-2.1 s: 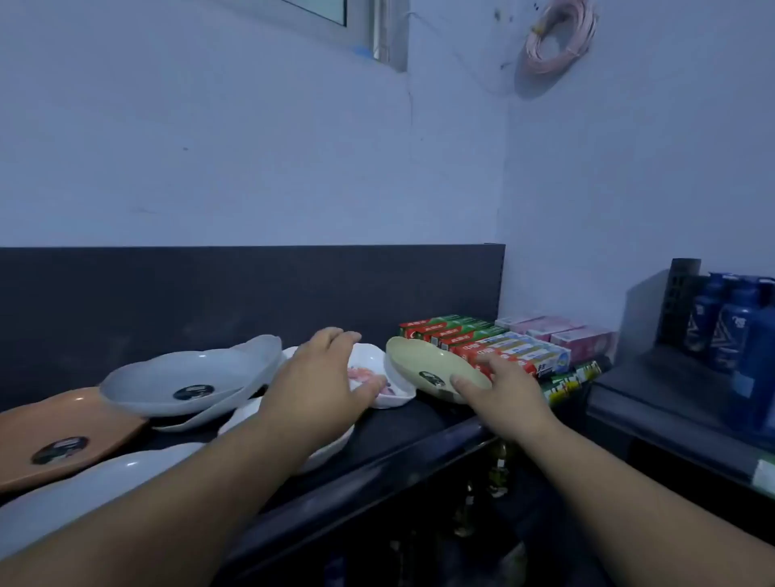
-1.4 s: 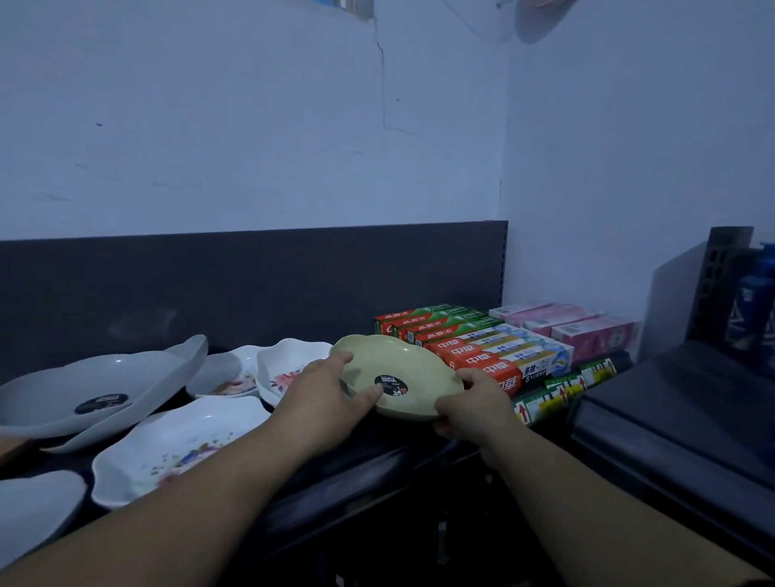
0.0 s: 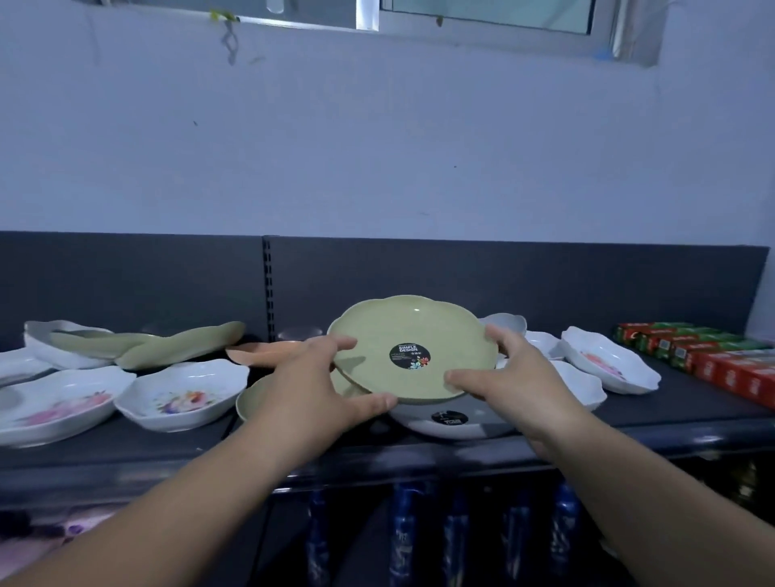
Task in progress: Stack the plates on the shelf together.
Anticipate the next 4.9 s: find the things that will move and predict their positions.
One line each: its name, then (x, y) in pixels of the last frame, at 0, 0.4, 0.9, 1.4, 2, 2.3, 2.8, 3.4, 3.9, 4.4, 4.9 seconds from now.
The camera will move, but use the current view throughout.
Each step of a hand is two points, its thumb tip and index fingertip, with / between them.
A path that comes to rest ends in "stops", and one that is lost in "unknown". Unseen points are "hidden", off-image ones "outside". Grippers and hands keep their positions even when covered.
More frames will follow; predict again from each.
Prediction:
green scalloped plate: (412, 347) (446, 376) (464, 397) (456, 392) (465, 391) (457, 407) stops
gray scalloped plate: (499, 324) (499, 324) (499, 324) (499, 324) (499, 324) (499, 324) (460, 332) (457, 335) (456, 331) (463, 372) (460, 387)
left hand: (398, 398)/(358, 333) (436, 415)/(394, 363) (467, 424)/(429, 372) (452, 416)/(428, 368) (480, 407)/(445, 357) (466, 356)/(439, 326) (448, 338)/(423, 322) (449, 345)/(446, 341) (460, 346)/(445, 322) (490, 407)/(457, 370) (486, 416)/(453, 371)
right hand: (443, 374)/(466, 327) (472, 419)/(496, 404) (487, 429)/(514, 418) (472, 421)/(505, 410) (490, 404)/(504, 376) (507, 358)/(511, 334) (476, 347)/(472, 320) (483, 346)/(470, 347) (499, 342)/(486, 343) (511, 387)/(499, 389) (509, 386)/(494, 386)

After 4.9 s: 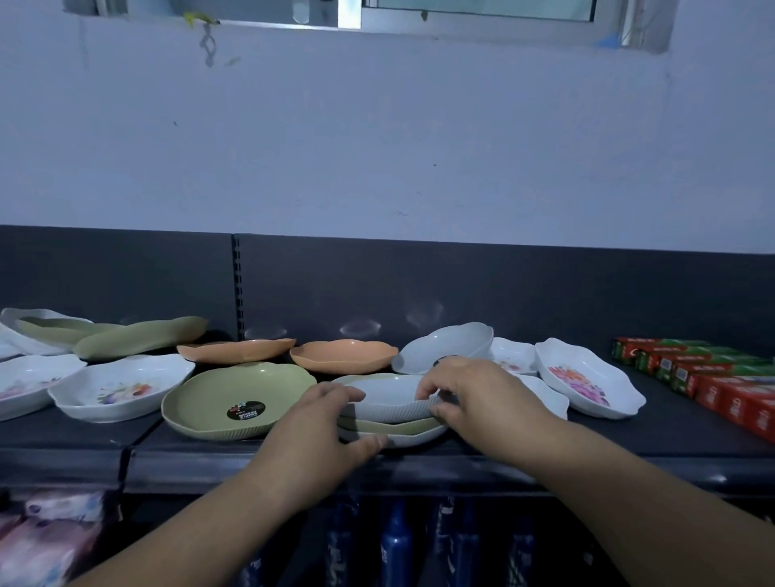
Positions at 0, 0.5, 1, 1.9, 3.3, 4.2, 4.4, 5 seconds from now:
gray scalloped plate: (387, 397) (387, 398) (359, 397) (385, 420) stops
green scalloped plate: (237, 399) (237, 399) (237, 399) (233, 395) (396, 393) (390, 393) (393, 408) (393, 408)
left hand: (391, 430)/(372, 378) (383, 441)/(372, 380) (342, 438)/(341, 362) (197, 424)/(204, 373) (393, 434)/(388, 370) (375, 388)/(367, 351) (345, 344)/(345, 330) (409, 343)/(407, 323)
right hand: (428, 399)/(413, 397) (421, 395)/(392, 397) (332, 400)/(325, 380) (225, 401)/(230, 399) (415, 397)/(403, 392) (412, 391)/(406, 369) (434, 350)/(425, 334) (451, 355)/(457, 331)

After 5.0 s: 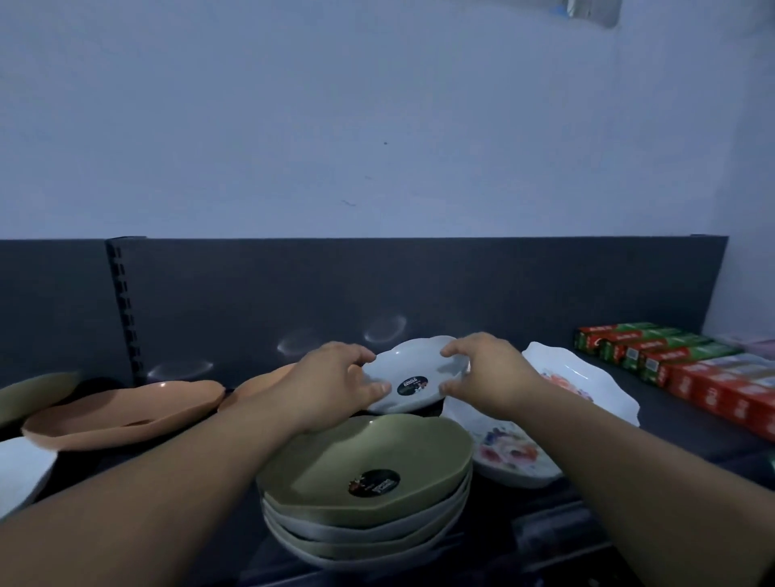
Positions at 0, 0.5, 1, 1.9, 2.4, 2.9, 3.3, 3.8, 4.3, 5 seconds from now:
gray scalloped plate: (414, 374) (414, 374) (442, 345) (392, 426) (377, 433) (369, 432) (400, 443) stops
orange scalloped plate: (257, 386) (257, 386) (257, 386) (257, 386) (257, 386) (257, 386) (284, 392) (294, 392) (297, 387) (296, 339)
left hand: (389, 382)/(378, 350) (402, 379)/(393, 350) (392, 377)/(382, 347) (407, 468)/(361, 411) (415, 488)/(371, 424) (238, 428)/(234, 392) (266, 424)/(258, 374) (274, 425)/(269, 378) (265, 415)/(265, 378) (261, 392)/(270, 385)
right hand: (438, 387)/(439, 351) (450, 384)/(449, 369) (498, 353)/(499, 344) (478, 419)/(464, 423) (461, 433)/(475, 449) (371, 384)/(382, 399) (311, 365)/(328, 350) (344, 365)/(357, 356) (355, 370)/(362, 366) (373, 353)/(361, 350)

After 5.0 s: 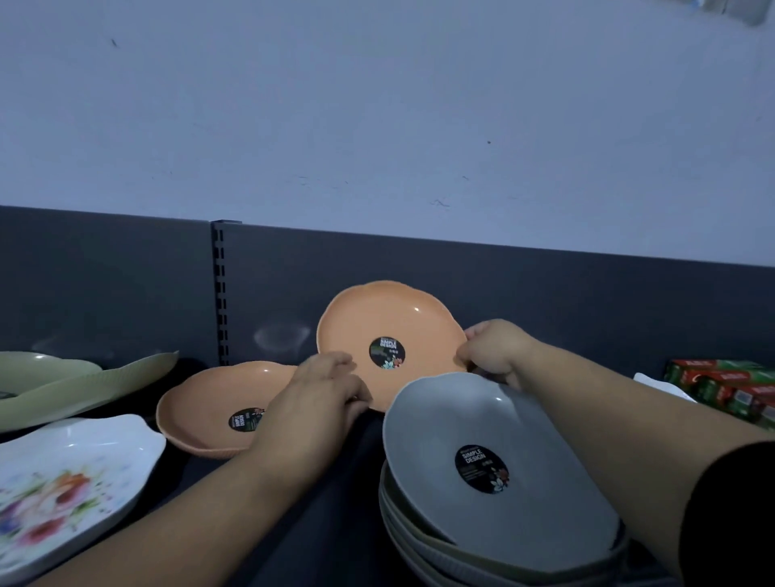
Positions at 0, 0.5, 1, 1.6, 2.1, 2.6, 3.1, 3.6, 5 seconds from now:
orange scalloped plate: (390, 343) (391, 291) (504, 424) (508, 459) (464, 434) (451, 436) stops
orange scalloped plate: (230, 408) (230, 408) (230, 408) (230, 408) (230, 408) (230, 408) (248, 411) (251, 408) (419, 357)
left hand: (364, 397)/(371, 390) (376, 366)/(358, 305) (523, 500)/(466, 398) outside/(477, 449) (519, 545)/(439, 421) (279, 413)/(246, 357) (223, 425)/(208, 365) (209, 452)/(210, 383) (402, 420)/(371, 332)
right hand: (471, 367)/(456, 362) (478, 324)/(456, 306) (597, 422)/(571, 426) (597, 456)/(576, 453) (551, 453)/(534, 408) (406, 379)/(419, 339) (241, 408)/(292, 359) (271, 436)/(311, 390) (470, 403)/(485, 354)

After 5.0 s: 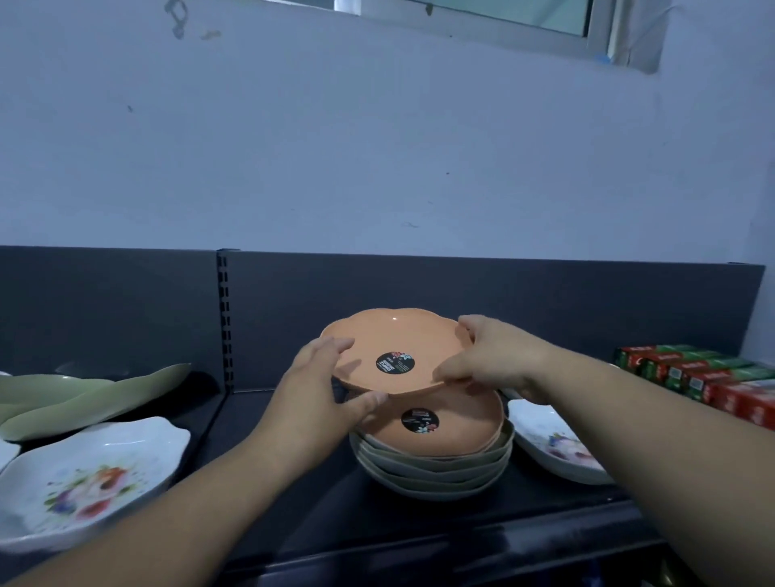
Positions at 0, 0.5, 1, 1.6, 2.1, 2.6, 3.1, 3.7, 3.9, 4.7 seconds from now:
orange scalloped plate: (396, 350) (417, 396) (417, 400) (408, 386) stops
green scalloped plate: (42, 389) (42, 389) (42, 389) (42, 389) (42, 389) (20, 396) (1, 397) (15, 339) (53, 303) (417, 361)
left hand: (382, 391)/(355, 328) (427, 430)/(389, 370) (428, 422)/(387, 373) (256, 424)/(232, 370) outside outside outside outside outside (355, 399)/(341, 351)
right hand: (435, 376)/(445, 340) (467, 423)/(470, 360) (477, 418)/(475, 365) (323, 398)/(329, 346) (95, 396)/(134, 347) (16, 378)/(61, 341) outside (17, 363)/(6, 365) (45, 359)/(42, 333) (484, 366)/(471, 331)

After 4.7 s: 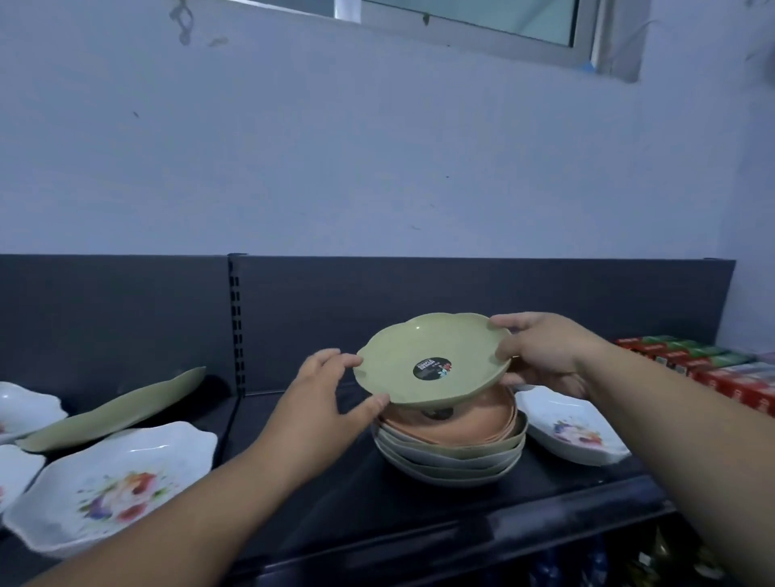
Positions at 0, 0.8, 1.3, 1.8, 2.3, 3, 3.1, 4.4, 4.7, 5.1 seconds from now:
green scalloped plate: (434, 358) (448, 393) (440, 386) stops
green scalloped plate: (115, 411) (115, 411) (115, 411) (115, 411) (128, 406) (141, 400) (144, 387) (434, 359) (425, 374) (425, 377)
left hand: (386, 395)/(366, 350) (441, 435)/(401, 375) (378, 420)/(340, 366) (147, 392)/(124, 344) (71, 414)/(64, 367) (72, 416)/(74, 375) (75, 410)/(75, 370) (428, 402)/(404, 360) (425, 411)/(397, 372) (435, 410)/(405, 370)
right hand: (500, 360)/(484, 328) (503, 378)/(499, 353) (423, 352)/(420, 326) (219, 364)/(231, 331) (133, 378)/(167, 350) (167, 385)/(181, 376) (180, 380)/(172, 373) (492, 385)/(484, 355) (482, 402)/(483, 388) (468, 409)/(469, 355)

